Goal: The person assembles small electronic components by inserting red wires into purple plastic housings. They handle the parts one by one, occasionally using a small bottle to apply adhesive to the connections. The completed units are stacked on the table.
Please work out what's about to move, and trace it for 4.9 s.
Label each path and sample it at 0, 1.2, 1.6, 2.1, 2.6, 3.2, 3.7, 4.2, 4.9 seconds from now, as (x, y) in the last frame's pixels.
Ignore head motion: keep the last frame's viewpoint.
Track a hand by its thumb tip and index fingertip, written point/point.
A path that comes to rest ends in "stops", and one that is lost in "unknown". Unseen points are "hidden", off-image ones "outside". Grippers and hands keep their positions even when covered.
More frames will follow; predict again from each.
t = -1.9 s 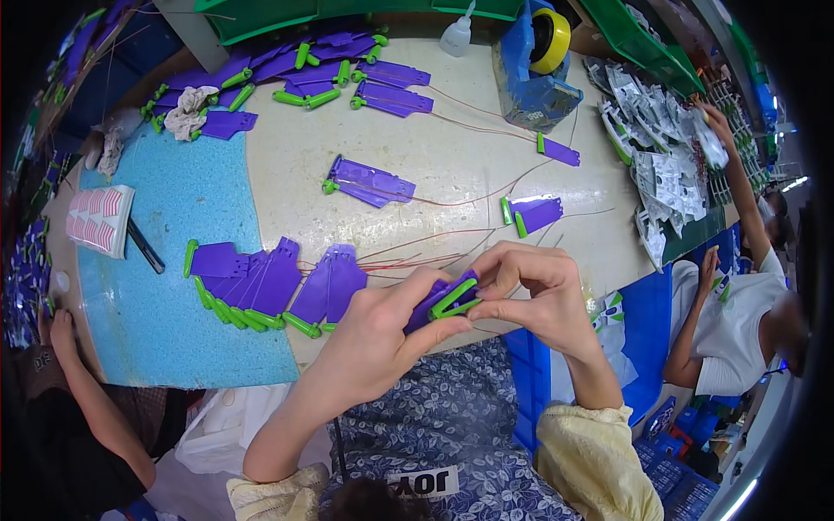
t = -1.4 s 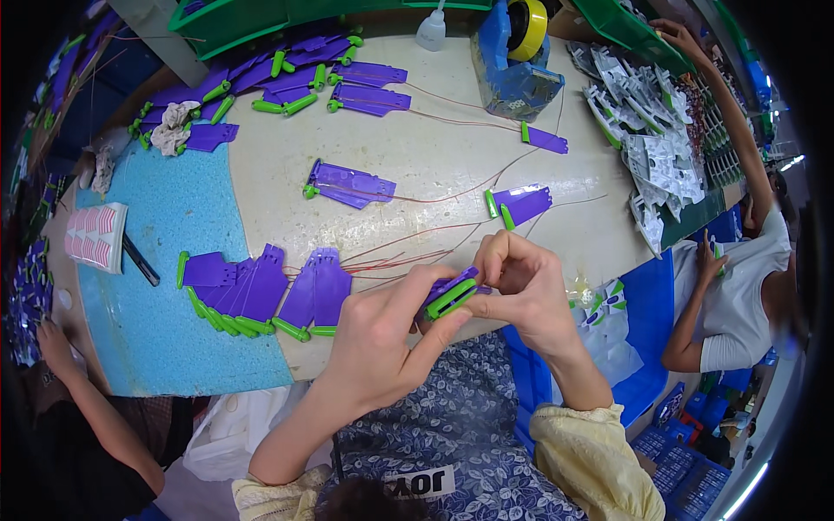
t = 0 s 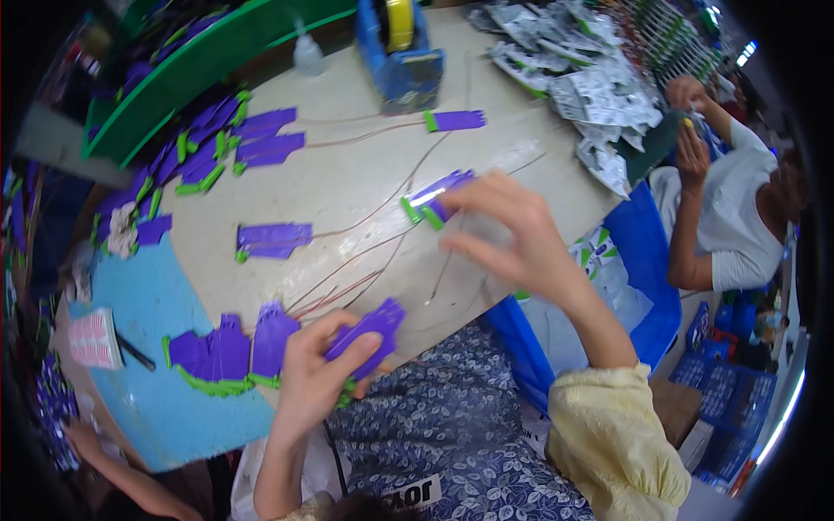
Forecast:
purple housing with green tip and wire: (433, 195) (307, 292) (314, 273) hidden hidden hidden hidden hidden hidden
purple housing with green tip and wire: (274, 240) (308, 248) (318, 266) (330, 298) (302, 298) (287, 296) hidden hidden hidden
purple housing with green tip and wire: (446, 208) (446, 208) (446, 208) (446, 208) (446, 208) (449, 194) (302, 222) (281, 268) (282, 310)
purple housing with green tip and wire: (270, 150) (270, 150) (270, 150) (270, 150) (270, 150) (320, 211) (305, 219) (325, 258) (336, 285)
left hand: (376, 335)/(375, 340) (288, 315)/(278, 304) (305, 287)/(285, 263) (342, 306)/(333, 289) (305, 278)/(321, 294) (295, 308)/(284, 292) (325, 309)/(312, 295) (311, 277)/(291, 248) (315, 310)/(286, 279)
right hand: (456, 232)/(449, 214) (311, 258)/(309, 231) (314, 284)/(322, 243) (357, 286)/(357, 260) (333, 301)/(338, 293) (477, 197)/(460, 180) (310, 218)/(298, 209) (317, 285)/(326, 238) (333, 299)/(335, 272)

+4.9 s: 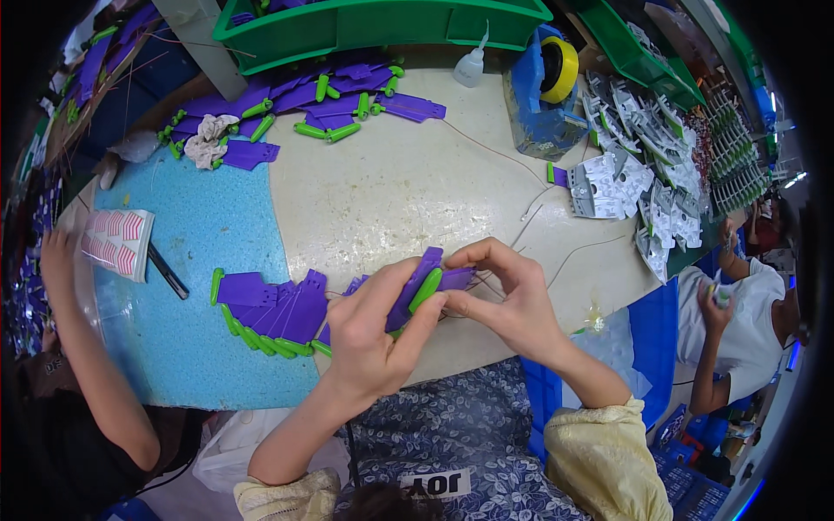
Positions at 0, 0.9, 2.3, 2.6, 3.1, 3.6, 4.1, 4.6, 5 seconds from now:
purple housing with green tip and wire: (453, 280) (436, 328) hidden hidden hidden hidden hidden hidden hidden
purple housing with green tip and wire: (412, 108) (412, 108) (449, 223) (489, 228) (470, 268) (427, 284) (470, 304) (430, 328) (491, 250)
large stack of wired purple housings: (305, 313) (305, 313) (305, 313) (305, 313) (305, 313) (305, 313) (305, 313) (305, 313) (388, 260)
left hand: (433, 295)/(418, 257) (446, 335)/(437, 335) (427, 299)/(425, 275) (461, 246)/(449, 205) (479, 275)/(473, 261) (445, 277)/(441, 278) (481, 302)/(475, 305) (437, 327)/(432, 318) (377, 297)/(336, 253)
right hand: (443, 292)/(452, 267) (455, 162)/(462, 128) (449, 228)/(444, 209) (463, 245)/(488, 215) (496, 274)/(498, 248) (599, 269)/(610, 226) (498, 354)/(501, 341) (575, 229)/(573, 218) (509, 253)/(490, 222)

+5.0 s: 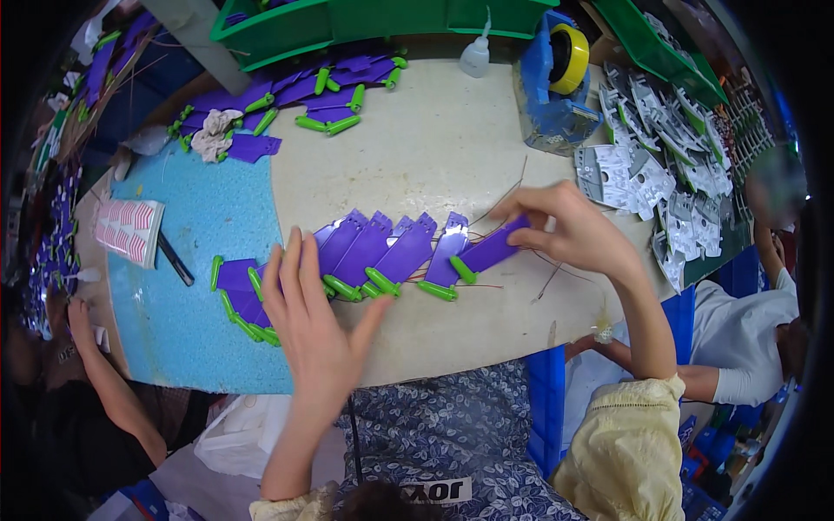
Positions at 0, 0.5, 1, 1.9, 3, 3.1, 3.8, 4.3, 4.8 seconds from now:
large stack of wired purple housings: (384, 254) (403, 292) (459, 278) (430, 300) (408, 271) (394, 255) (399, 262) (179, 127) (126, 59)
left hand: (373, 291)/(331, 246) (407, 327)/(395, 283) (398, 296)/(396, 255) (398, 332)/(394, 293) (432, 328)/(372, 217) (466, 320)/(387, 204) (445, 281)/(403, 219) (182, 115)/(160, 79) (110, 48)/(80, 96)
right hand: (512, 253)/(495, 219) (428, 317)/(390, 287) (499, 292)/(468, 253) (463, 301)/(422, 273) (451, 305)/(416, 227) (429, 312)/(396, 230) (446, 279)/(443, 190) (375, 228)/(372, 227) (421, 208)/(420, 192)

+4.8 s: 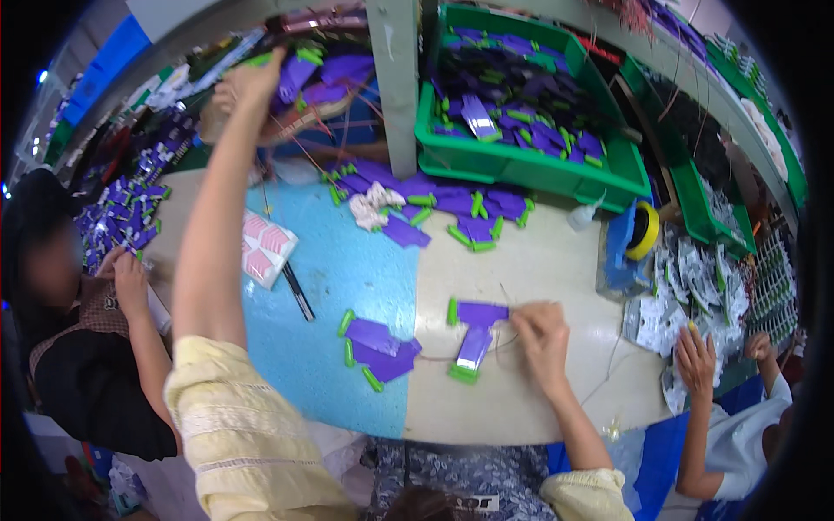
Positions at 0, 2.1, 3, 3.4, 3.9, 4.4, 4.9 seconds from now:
large stack of wired purple housings: (289, 73) hidden (316, 77) stops
small stack of wired purple housings: (378, 349) (450, 347) (449, 360) (356, 288) (282, 78) (279, 88) (279, 88)
hammer: hidden hidden hidden hidden hidden (579, 90) (570, 351)
left hand: (278, 51)/(227, 77) (435, 368)/(441, 330) (483, 367)/(465, 338) (370, 264)/(349, 239) (297, 38)/(240, 55) (523, 381)/(535, 349) (521, 384)/(526, 349)
right hand: (516, 322)/(519, 310) (475, 356)/(467, 330) (476, 371)/(493, 327) (527, 320)/(537, 311) (570, 300)/(582, 286) (586, 110)/(595, 111) (577, 383)/(587, 394)

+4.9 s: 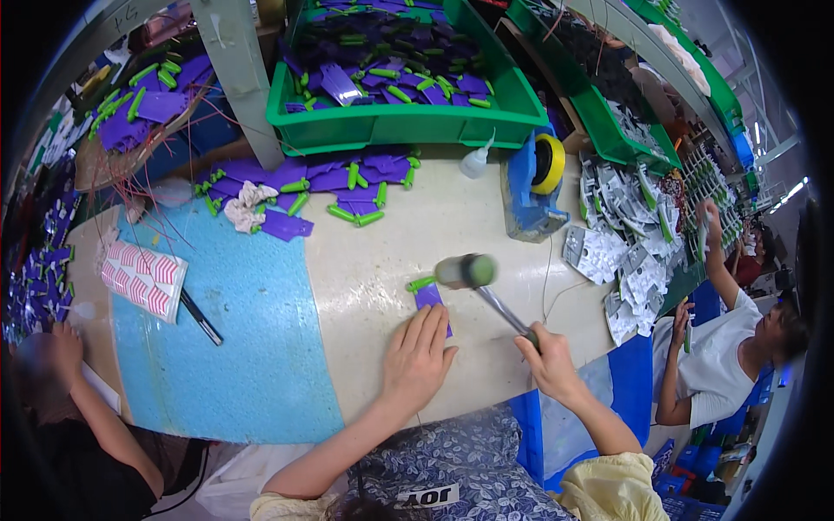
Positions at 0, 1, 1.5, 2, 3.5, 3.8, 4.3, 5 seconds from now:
purple housing with green tip and wire: (430, 305) (125, 62) hidden hidden hidden hidden hidden hidden
hammer: (495, 302) (492, 70) (513, 98) stops
purple housing with green tip: (285, 225) (285, 225) (285, 225) (344, 285) hidden (460, 314) stops
bunch of purple housings with green tips: hidden hidden hidden hidden (288, 278) (337, 312) (361, 342) (320, 275)
bunch of purple housings with green tips: hidden hidden hidden hidden hidden hidden (483, 296) (428, 219)
left hand: (452, 350)/(444, 313) (115, 86)/(111, 70) (252, 246)/(264, 230) (351, 292)/(333, 265) (318, 270)/(307, 259) (319, 275)/(340, 266) (390, 327)/(388, 331) (347, 261)/(346, 262)
right hand: (512, 334)/(528, 342) (520, 97)/(537, 96) (297, 207)/(280, 183) (368, 252)/(354, 226) (376, 269)/(385, 243) (375, 347)/(364, 323) (467, 306)/(459, 279) (399, 249)/(415, 219)

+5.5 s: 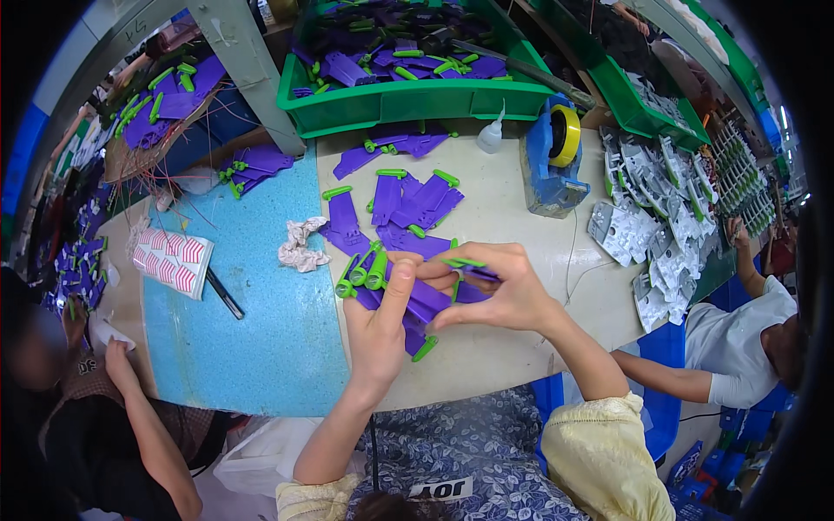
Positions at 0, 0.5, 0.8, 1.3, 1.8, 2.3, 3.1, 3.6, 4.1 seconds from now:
bunch of purple housings with green tips: (378, 279) (378, 168) (376, 233) (363, 282) (381, 267) (437, 174) (392, 265) (406, 269) (416, 232)
bunch of purple housings with green tips: (472, 271) (515, 215) (468, 242) (424, 202) (455, 277) (544, 206) (467, 190) (494, 258) (521, 236)
left hand: (401, 260)/(419, 259) (390, 175)/(371, 171) (409, 203)/(416, 206) (380, 263)/(387, 272) (400, 253)/(413, 239) (429, 177)/(414, 159) (424, 256)/(422, 263) (428, 252)/(428, 235) (413, 234)/(412, 208)
right hand: (435, 323)/(439, 262) (493, 224)/(491, 219) (423, 279)/(436, 249) (423, 226)/(437, 198) (429, 301)/(436, 269) (521, 212)/(519, 209) (463, 211)/(463, 181) (468, 294)/(467, 256) (494, 246)/(507, 245)

